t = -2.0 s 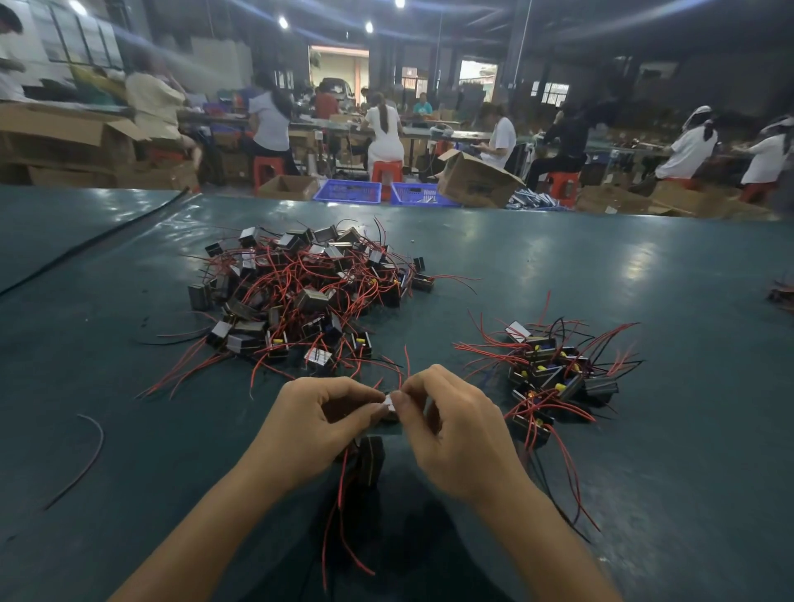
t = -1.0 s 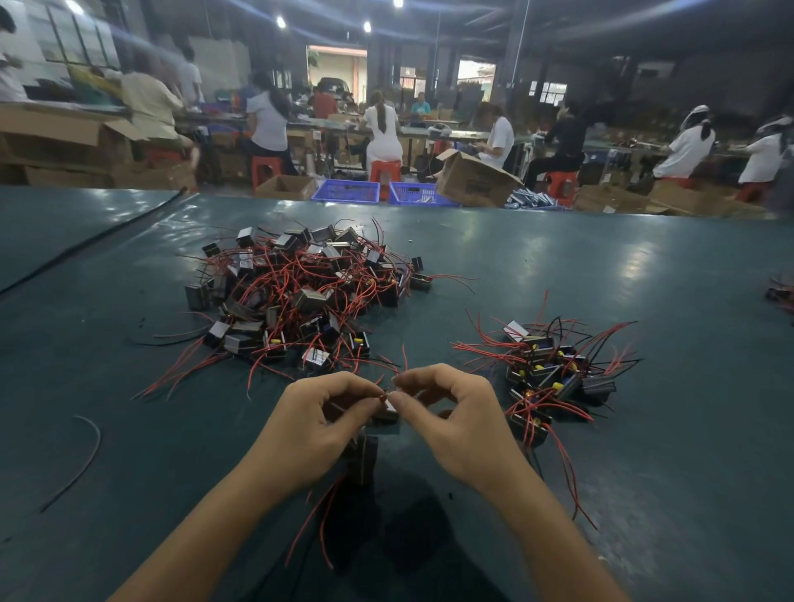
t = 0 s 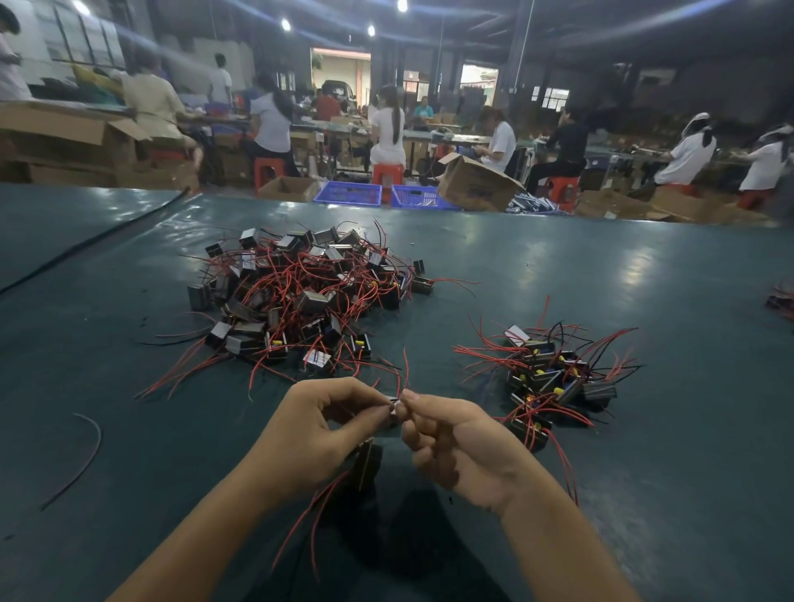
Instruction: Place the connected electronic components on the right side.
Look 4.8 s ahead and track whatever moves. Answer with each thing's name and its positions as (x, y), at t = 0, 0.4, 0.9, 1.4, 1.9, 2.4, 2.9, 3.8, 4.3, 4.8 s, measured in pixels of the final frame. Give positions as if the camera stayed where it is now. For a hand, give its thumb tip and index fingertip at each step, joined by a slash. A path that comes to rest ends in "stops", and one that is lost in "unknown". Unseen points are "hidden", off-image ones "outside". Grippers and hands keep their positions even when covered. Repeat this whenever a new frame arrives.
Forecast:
left hand: (387, 414)/(396, 412) (374, 394)/(379, 397) (378, 425)/(400, 420) (386, 413)/(395, 412) (370, 397)/(379, 399) (391, 415)/(400, 416) (388, 423)/(396, 417) (391, 422)/(401, 421) (381, 406)/(388, 406) (392, 419)/(395, 415)
right hand: (398, 398)/(393, 409) (385, 395)/(386, 399) (383, 394)/(385, 400) (395, 396)/(396, 409) (396, 392)/(385, 397) (378, 401)/(393, 394) (385, 395)/(396, 409) (385, 394)/(403, 420) (380, 405)/(380, 400) (403, 408)/(406, 434)

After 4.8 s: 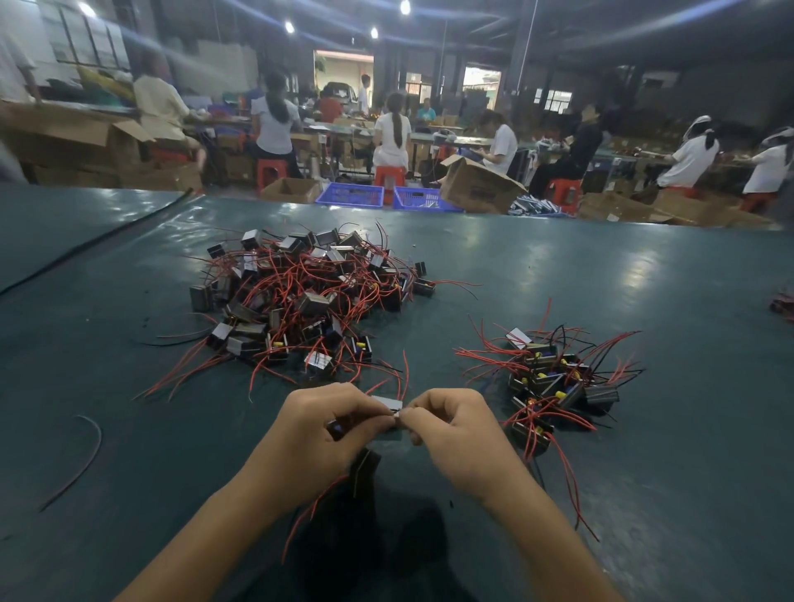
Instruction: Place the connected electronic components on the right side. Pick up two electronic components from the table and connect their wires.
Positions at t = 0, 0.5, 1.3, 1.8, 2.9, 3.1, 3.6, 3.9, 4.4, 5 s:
connected pair of black wired components: (360, 467) (356, 460) (353, 456) (349, 465) (380, 463) (371, 446) (390, 439) (408, 439) (540, 341) (573, 395)
black and silver component with wires: (387, 408) (387, 408) (387, 408) (387, 408) (387, 408) (387, 408) (387, 408) (387, 408) (387, 408) (365, 392)
left hand: (393, 422)/(396, 418) (380, 411)/(387, 409) (375, 407)/(378, 401) (380, 415)/(384, 413) (394, 435)/(384, 431) (374, 411)/(364, 420) (371, 410)/(365, 421) (386, 423)/(392, 402) (360, 411)/(363, 380) (366, 407)/(356, 386)
right hand: (404, 410)/(406, 437) (386, 410)/(386, 404) (386, 403)/(380, 413) (383, 410)/(386, 411) (429, 367)/(412, 387) (410, 412)/(389, 389) (395, 399)/(390, 395) (420, 381)/(404, 377) (585, 285)/(581, 277) (693, 341)/(673, 328)

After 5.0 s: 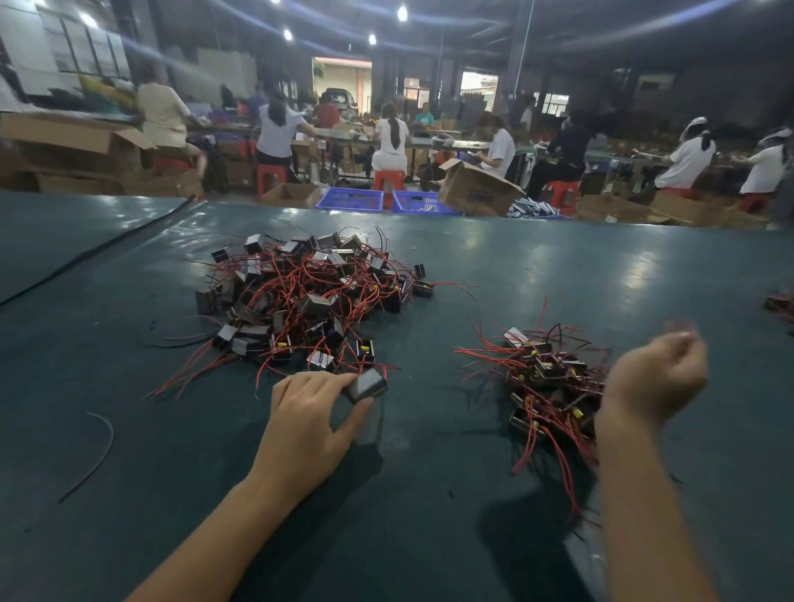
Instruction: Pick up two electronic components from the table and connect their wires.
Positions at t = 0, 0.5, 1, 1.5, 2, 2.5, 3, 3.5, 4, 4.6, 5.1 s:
black and silver component with wires: (366, 386) (282, 350) (274, 351) (324, 375) (330, 397) (334, 415) (338, 434) (343, 455) (351, 476) (374, 474) (382, 471)
black and silver component with wires: (365, 350) (365, 350) (382, 370) (428, 424) (434, 426) (399, 460) (422, 445) hidden hidden (425, 480) (429, 485)
left hand: (367, 403)/(357, 383) (264, 350)/(310, 358) (279, 347)/(298, 358) (324, 384)/(310, 364) (360, 401)/(342, 381) (348, 392)/(364, 351) (361, 407)/(363, 404) (361, 397)/(370, 400) (372, 396)/(379, 391) (391, 410)/(395, 400) (402, 422)/(401, 403)
right hand: (680, 336)/(662, 325) (391, 355)/(366, 327) (376, 384)/(372, 374) (402, 413)/(408, 404) (431, 399)/(429, 385) (371, 439)/(376, 429) (404, 401)/(401, 407) (400, 399)/(390, 396) (390, 398)/(385, 404) (389, 396)/(389, 398) (390, 393)/(391, 392)

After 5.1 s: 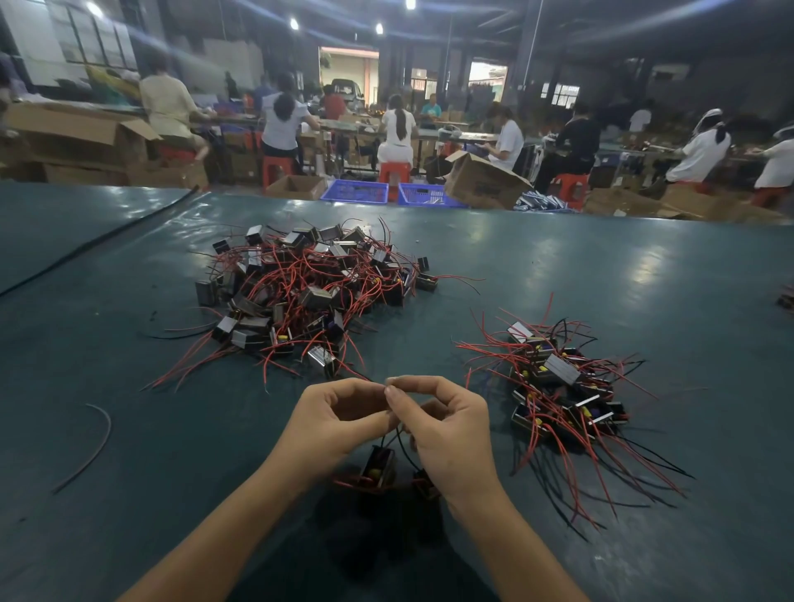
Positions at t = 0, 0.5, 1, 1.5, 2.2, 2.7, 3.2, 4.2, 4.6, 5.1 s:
black and silver component with wires: (377, 468) (372, 469) (376, 468) (371, 472) (360, 476) (354, 481) (349, 487) (342, 476) stops
black and silver component with wires: (424, 484) (423, 476) (414, 472) (410, 472) (410, 473) (412, 475) (414, 479) (407, 476) stops
left hand: (400, 418)/(399, 398) (393, 406)/(397, 402) (383, 399)/(388, 398) (385, 405)/(390, 400) (381, 404)/(394, 397) (376, 409)/(388, 409) (378, 419)/(390, 416) (383, 414)/(389, 411) (379, 412)/(389, 407) (387, 423)/(392, 416)
right hand: (388, 388)/(389, 386) (393, 387)/(393, 378) (392, 385)/(391, 387) (396, 388)/(398, 384) (388, 397)/(396, 402) (390, 397)/(400, 396) (390, 395)/(392, 417) (386, 402)/(395, 432) (383, 414)/(388, 420) (394, 407)/(401, 425)

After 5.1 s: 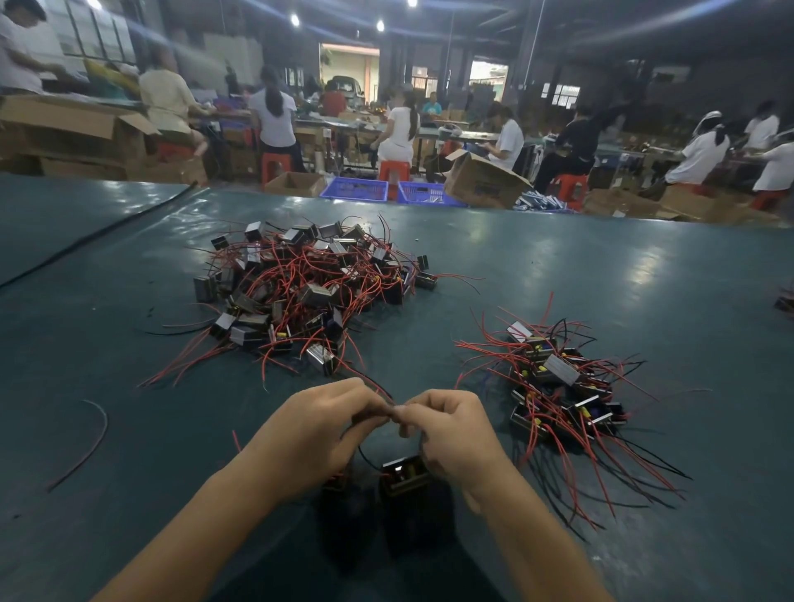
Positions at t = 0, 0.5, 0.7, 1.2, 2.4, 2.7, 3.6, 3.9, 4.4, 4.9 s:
black and silver component with wires: (336, 478) (342, 466) (342, 466) (334, 470) (343, 466) (341, 463) (342, 461) (342, 461) (342, 461) (347, 452)
black and silver component with wires: (404, 475) (395, 472) (398, 470) (394, 473) (389, 473) (388, 470) (388, 474) (388, 474) (394, 478) (381, 470)
left hand: (386, 423)/(391, 415) (380, 402)/(385, 394) (378, 404)/(388, 398) (380, 412)/(381, 407) (390, 413)/(388, 409) (378, 406)/(383, 398) (342, 363)/(351, 357) (352, 386)/(371, 379) (351, 415)/(334, 412) (339, 406)/(341, 385)
right hand: (393, 406)/(401, 424) (387, 399)/(388, 395) (389, 404)/(390, 402) (384, 406)/(389, 425) (390, 411)/(405, 419) (384, 394)/(388, 398) (439, 375)/(434, 367) (438, 383)/(438, 363) (392, 407)/(389, 392) (403, 393)/(415, 385)

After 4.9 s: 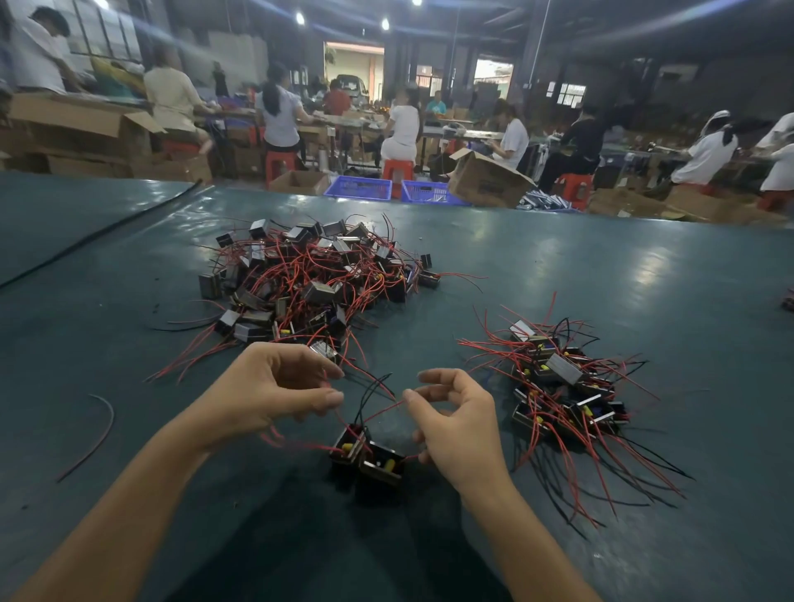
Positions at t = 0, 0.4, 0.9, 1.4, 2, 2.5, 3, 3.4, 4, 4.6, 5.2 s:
black and silver component with wires: (349, 447) (371, 432) (375, 421) (372, 427) (375, 425) (380, 421) (380, 429) (366, 422) (363, 433) (360, 438) (359, 430)
black and silver component with wires: (382, 465) (370, 465) (345, 434) (341, 438) (347, 408) (346, 409) (350, 414) hidden hidden hidden hidden
left hand: (341, 402)/(343, 381) (338, 367)/(351, 383) (307, 335)/(325, 346) (330, 347)/(350, 355) (386, 388)/(400, 381) (386, 391)/(393, 391) (390, 400)/(399, 398) (396, 416)/(402, 410) (383, 401)/(388, 402) (388, 406)/(391, 409) (376, 392)/(383, 393)
right hand: (404, 390)/(416, 382) (427, 381)/(434, 370) (431, 374)/(434, 365) (415, 377)/(418, 371) (403, 384)/(411, 378) (394, 385)/(389, 382) (397, 385)/(395, 407) (403, 404)/(411, 419) (393, 394)/(397, 397) (393, 394)/(396, 391) (394, 402)/(385, 365)

